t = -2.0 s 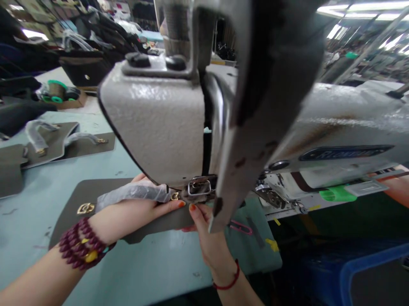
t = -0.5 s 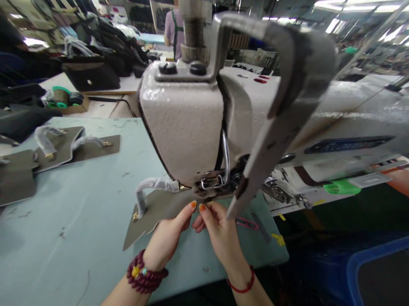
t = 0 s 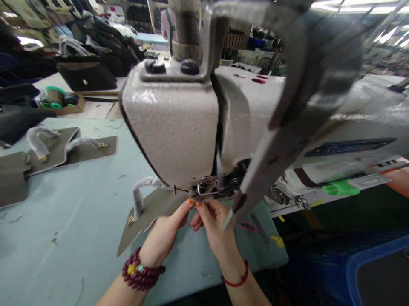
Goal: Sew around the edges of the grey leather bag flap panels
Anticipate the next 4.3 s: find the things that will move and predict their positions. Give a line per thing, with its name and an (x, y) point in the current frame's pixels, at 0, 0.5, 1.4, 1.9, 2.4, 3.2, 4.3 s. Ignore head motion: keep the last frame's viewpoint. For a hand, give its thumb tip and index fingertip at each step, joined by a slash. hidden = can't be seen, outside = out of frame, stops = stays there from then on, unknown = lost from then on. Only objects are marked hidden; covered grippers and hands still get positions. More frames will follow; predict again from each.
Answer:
grey leather bag flap panel with plastic-wrapped handle: (157, 207) (154, 203) (163, 227) (158, 222) (170, 244) (191, 256) (191, 240)
left hand: (190, 202)/(190, 214) (190, 192)/(179, 212) (192, 213)/(194, 226) unknown
right hand: (198, 200)/(194, 214) (198, 202)/(194, 218) (203, 212)/(195, 216) (185, 200)/(176, 206) (191, 202)/(193, 223) (198, 226)/(199, 240) (199, 223)/(199, 240)

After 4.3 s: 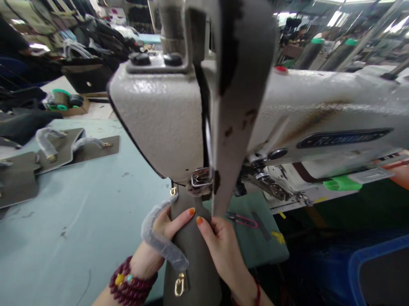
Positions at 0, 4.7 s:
grey leather bag flap panel with plastic-wrapped handle: (190, 234) (179, 204)
left hand: (192, 210)/(192, 201) (184, 184)/(193, 187)
right hand: (198, 218)/(198, 235) (190, 198)/(189, 216)

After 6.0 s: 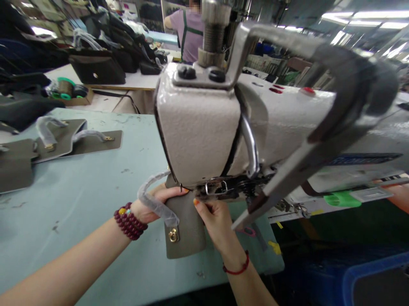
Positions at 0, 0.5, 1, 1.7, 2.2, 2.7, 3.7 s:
grey leather bag flap panel with plastic-wrapped handle: (183, 204) (184, 205) (186, 212) (186, 207) (187, 203) (184, 200) (181, 203)
left hand: (187, 190)/(188, 188) (183, 191)/(181, 194) (198, 209)/(191, 194) (198, 197)/(198, 186) (194, 184)/(187, 169) (186, 188)/(188, 173) unknown
right hand: (196, 201)/(208, 217) (197, 206)/(203, 224) (212, 200)/(211, 210) (209, 199)/(208, 213) (202, 204)/(196, 216) (195, 212)/(194, 224) (200, 221)/(199, 236)

